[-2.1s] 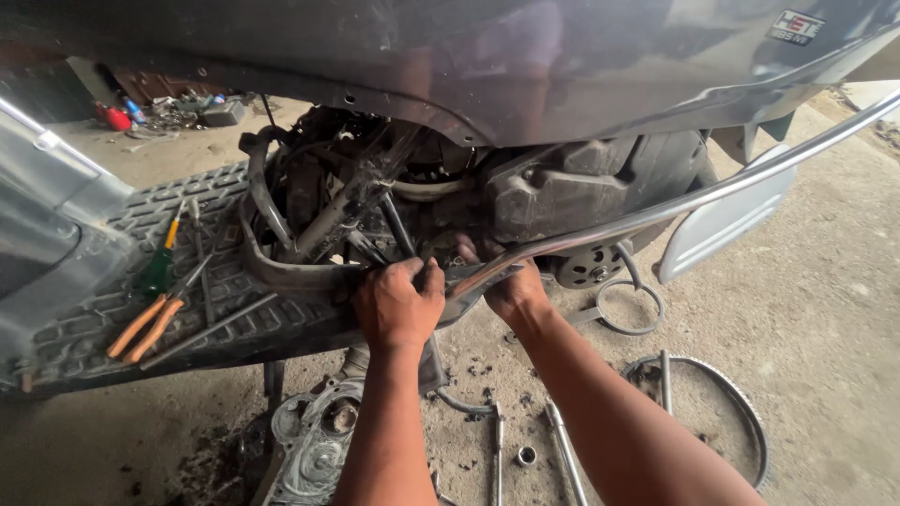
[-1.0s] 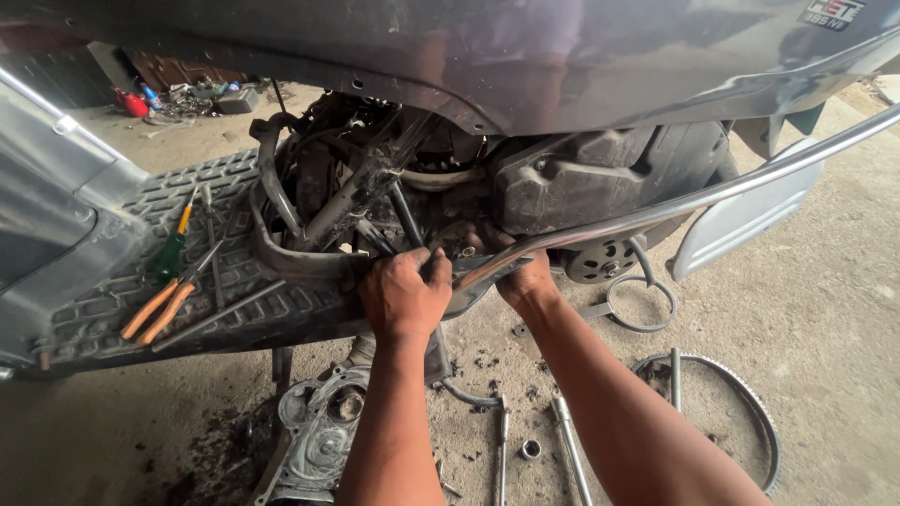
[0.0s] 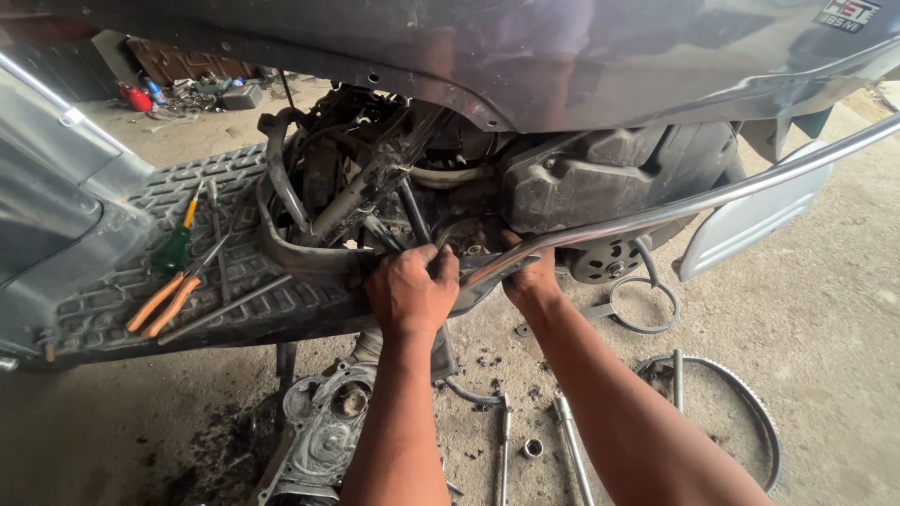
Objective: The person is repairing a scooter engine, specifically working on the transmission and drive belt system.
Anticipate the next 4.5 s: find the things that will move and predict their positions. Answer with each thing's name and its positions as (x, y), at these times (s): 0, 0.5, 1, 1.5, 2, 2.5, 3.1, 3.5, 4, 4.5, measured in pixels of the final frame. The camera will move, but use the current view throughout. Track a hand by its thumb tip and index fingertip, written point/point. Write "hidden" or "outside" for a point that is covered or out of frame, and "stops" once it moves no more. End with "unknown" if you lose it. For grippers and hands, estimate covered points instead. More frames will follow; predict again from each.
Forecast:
small cylindrical metal part: hidden hidden hidden hidden hidden hidden hidden outside (536, 474) (535, 259)
right hand: (503, 230)/(512, 212) (504, 230)/(508, 216) (505, 227)/(505, 216) (502, 225)/(495, 221) (504, 225)/(496, 224) (501, 226)/(493, 224) outside outside (525, 494)/(521, 451) (543, 280)/(541, 255)

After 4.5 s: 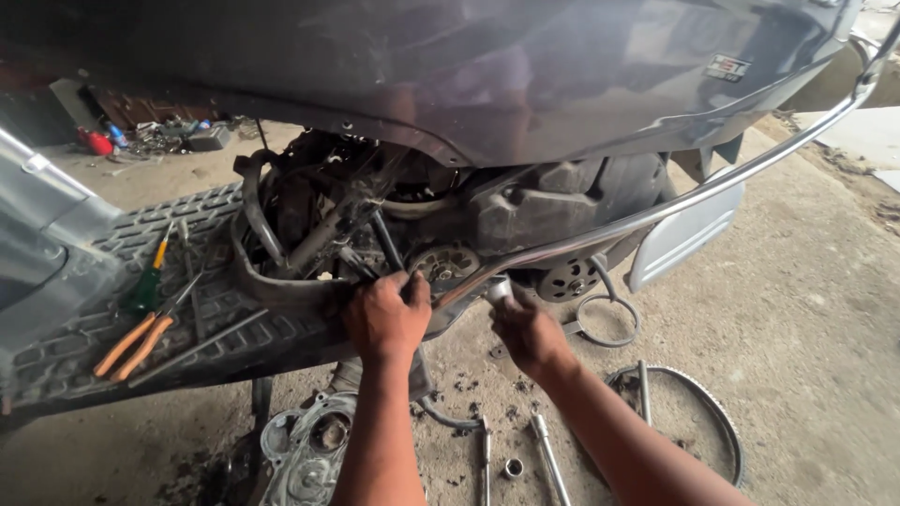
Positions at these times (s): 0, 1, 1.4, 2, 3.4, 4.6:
right hand: (507, 308)/(505, 284) (474, 252)/(462, 251) (469, 251)/(462, 251) (465, 249)/(459, 253) (471, 255)/(464, 257) (474, 255)/(462, 254)

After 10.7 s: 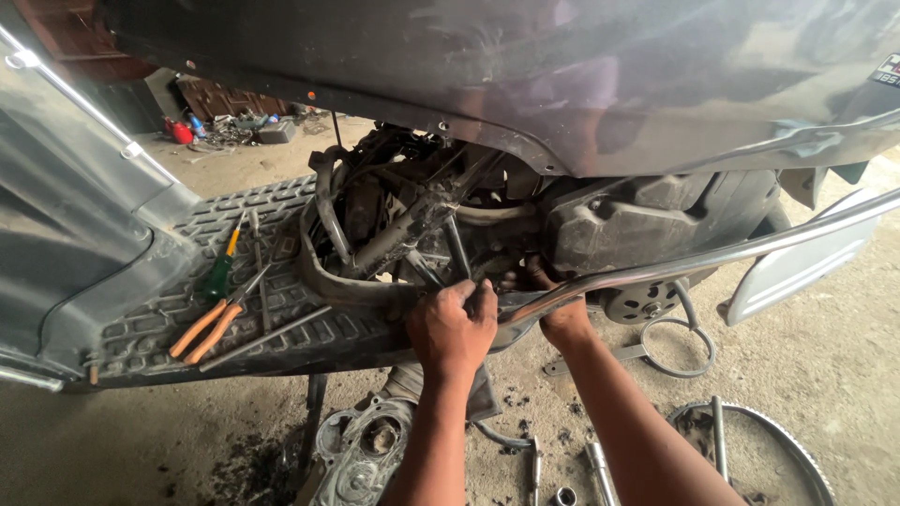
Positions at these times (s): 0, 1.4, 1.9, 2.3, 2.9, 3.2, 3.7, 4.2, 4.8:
left hand: (485, 282)/(480, 297) (487, 284)/(479, 306) (489, 282)/(480, 302) (495, 292)/(477, 283) (492, 317)/(473, 298) (516, 382)/(499, 355) (541, 442)/(526, 416) (567, 490)/(563, 495) outside
right hand: (533, 260)/(526, 263) (538, 265)/(528, 266) (543, 272)/(527, 268) (537, 282)/(541, 283) (591, 432)/(607, 451) (633, 437)/(636, 433) (703, 401)/(704, 432) (716, 481)/(725, 496) outside

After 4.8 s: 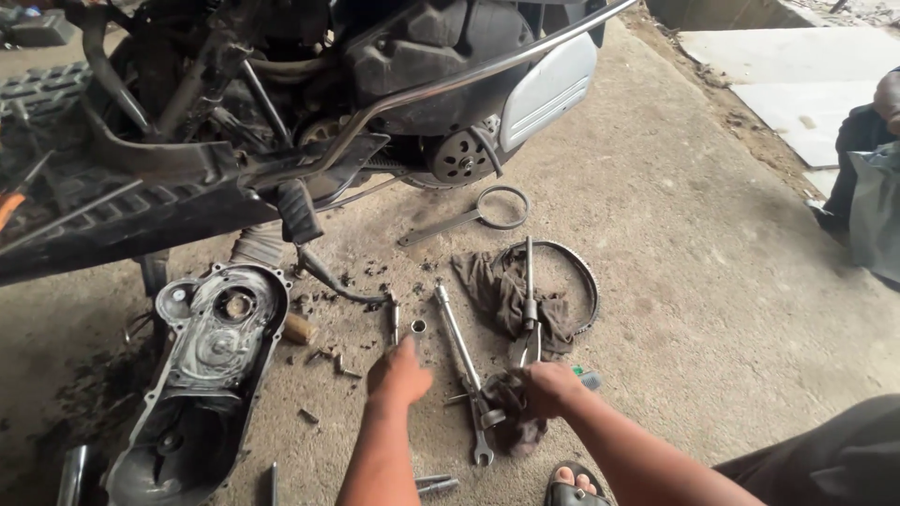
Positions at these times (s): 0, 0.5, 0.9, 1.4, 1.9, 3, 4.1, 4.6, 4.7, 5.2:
silver transmission cover: (201, 387) (201, 387) (201, 387) (201, 387) (201, 387) (201, 387) (213, 400) (303, 392) (328, 381) (388, 334)
small dark crumpled rag: (515, 413) (506, 367) (436, 324) (410, 342) (444, 350) (510, 407) stops
left hand: (427, 371)/(413, 336) (471, 299)/(420, 252) (378, 311)/(402, 322) (392, 336)/(395, 344) (448, 305)/(456, 328) (427, 330)/(413, 331) (160, 443)/(146, 415) (272, 443)/(257, 436) (311, 430)/(296, 428) (420, 367)/(403, 375)
right hand: (529, 403)/(517, 375) (498, 346)/(512, 338) (454, 301)/(448, 300) (439, 362)/(394, 352) (448, 352)/(438, 332) (480, 376)/(493, 373) (404, 382)/(405, 367) (434, 296)/(426, 235) (400, 266)/(406, 284) (522, 290)/(513, 305)

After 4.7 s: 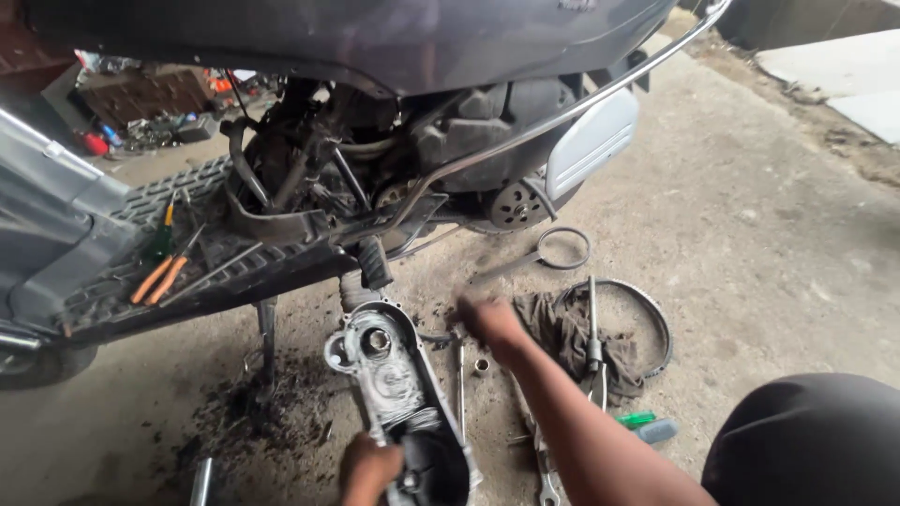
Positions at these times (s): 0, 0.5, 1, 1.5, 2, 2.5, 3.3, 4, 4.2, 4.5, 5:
silver transmission cover: (401, 408) (454, 364) (460, 361) (456, 363) (453, 350) (467, 357) (496, 282) (501, 244) (501, 251) (493, 245) (484, 232)
left hand: (386, 451)/(373, 448) (481, 397)/(465, 404) (472, 421)/(440, 394) (390, 341)/(367, 349) (376, 354)/(391, 351) (380, 347)/(409, 336) (413, 265)/(427, 279) (429, 246)/(441, 257) (435, 245)/(442, 257) (441, 244)/(445, 260) (435, 233)/(433, 259)
right hand: (461, 303)/(468, 319) (579, 325)/(572, 340) (569, 340)/(576, 346) (552, 360)/(559, 369) (524, 400)/(539, 417) (558, 411)/(555, 403) (588, 286)/(563, 304) (581, 223)/(571, 244) (580, 235)/(572, 250) (549, 192)/(554, 198) (564, 216)/(561, 226)

